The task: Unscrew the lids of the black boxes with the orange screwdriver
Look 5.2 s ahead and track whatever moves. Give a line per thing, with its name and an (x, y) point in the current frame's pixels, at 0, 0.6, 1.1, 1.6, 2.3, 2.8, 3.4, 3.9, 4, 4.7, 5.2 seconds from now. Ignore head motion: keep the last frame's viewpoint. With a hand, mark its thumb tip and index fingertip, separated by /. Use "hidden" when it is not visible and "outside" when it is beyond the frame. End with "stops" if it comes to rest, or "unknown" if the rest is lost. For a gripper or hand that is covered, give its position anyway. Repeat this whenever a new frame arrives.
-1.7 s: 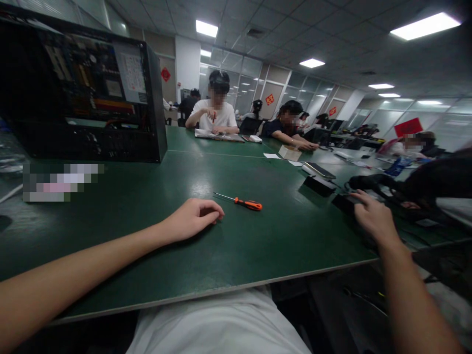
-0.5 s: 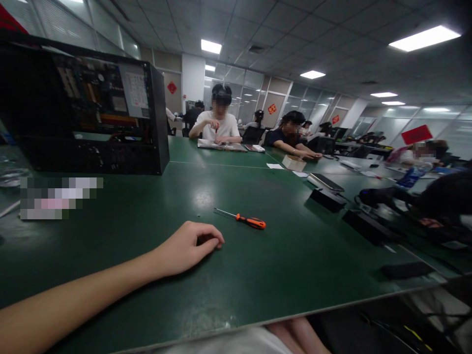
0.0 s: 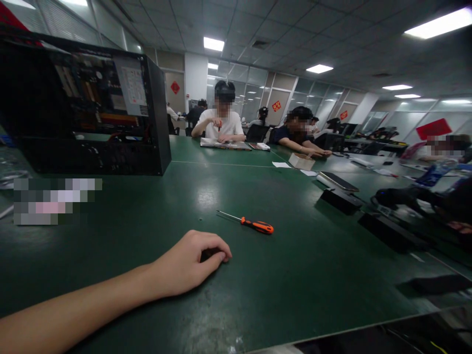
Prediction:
orange and black screwdriver: (252, 224) (252, 224) (252, 224) (252, 224) (254, 205) (274, 200) stops
black box with circuit board: (341, 202) (336, 196) (299, 189) (221, 240) stops
black box lid: (343, 196) (338, 191) (300, 182) (220, 235) stops
left hand: (224, 255)/(231, 263) (224, 254)/(232, 263) (223, 238)/(227, 226) (222, 242)/(224, 228) (225, 250)/(227, 231) stops

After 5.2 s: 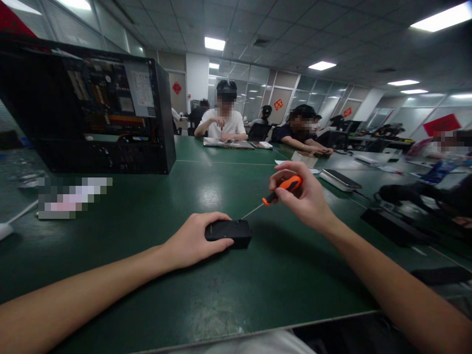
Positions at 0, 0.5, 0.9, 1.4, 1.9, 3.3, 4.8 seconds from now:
orange and black screwdriver: (274, 196) (272, 192) (255, 186) (255, 188) (247, 201) (244, 198) (239, 222)
right hand: (275, 191)/(275, 172) (269, 189)/(269, 170) (247, 186)/(246, 175) (250, 191)/(247, 186) (248, 205)/(233, 199) (241, 198)/(230, 189) (242, 230)/(214, 235)

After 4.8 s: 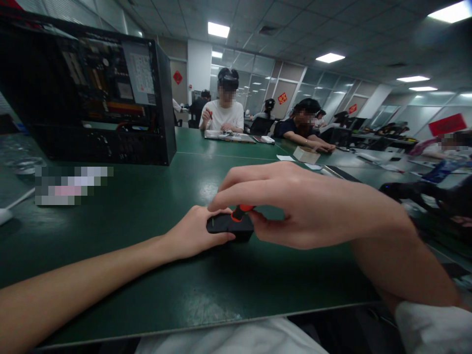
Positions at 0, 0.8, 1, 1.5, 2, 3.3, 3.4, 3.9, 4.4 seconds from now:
orange and black screwdriver: (240, 211) (280, 200) (280, 198) (268, 204) (267, 220) (278, 211) (276, 211) (255, 220) (258, 212)
left hand: (235, 236)/(236, 221) (232, 231)/(232, 218) (231, 231)/(231, 218) (233, 236)/(232, 217) (233, 232)/(233, 215) (225, 230)/(226, 216) (227, 229)/(227, 216) (226, 230)/(228, 211) (226, 230)/(229, 211)
right hand: (244, 220)/(215, 224) (283, 205)/(274, 208) (286, 205)/(273, 212) (262, 222)/(268, 219) (257, 232)/(268, 231) (265, 225)/(278, 224) (263, 226)/(275, 224) (249, 233)/(250, 228) (252, 221)/(255, 222)

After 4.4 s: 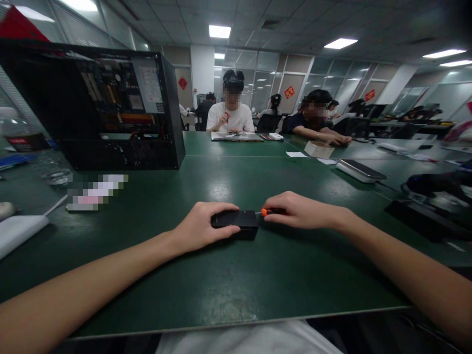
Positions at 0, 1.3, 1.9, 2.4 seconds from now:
orange and black screwdriver: (269, 211) (260, 207) (258, 216) (255, 226)
black box with circuit board: (236, 225) (233, 225) (232, 225) (337, 162)
black box lid: (235, 218) (214, 205) (219, 205) (226, 213)
left hand: (237, 230)/(239, 211) (220, 200)/(212, 203) (220, 202)/(217, 205) (230, 206)/(225, 209)
right hand: (264, 221)/(266, 221) (257, 211)/(255, 208) (239, 236)/(228, 209) (337, 166)/(342, 161)

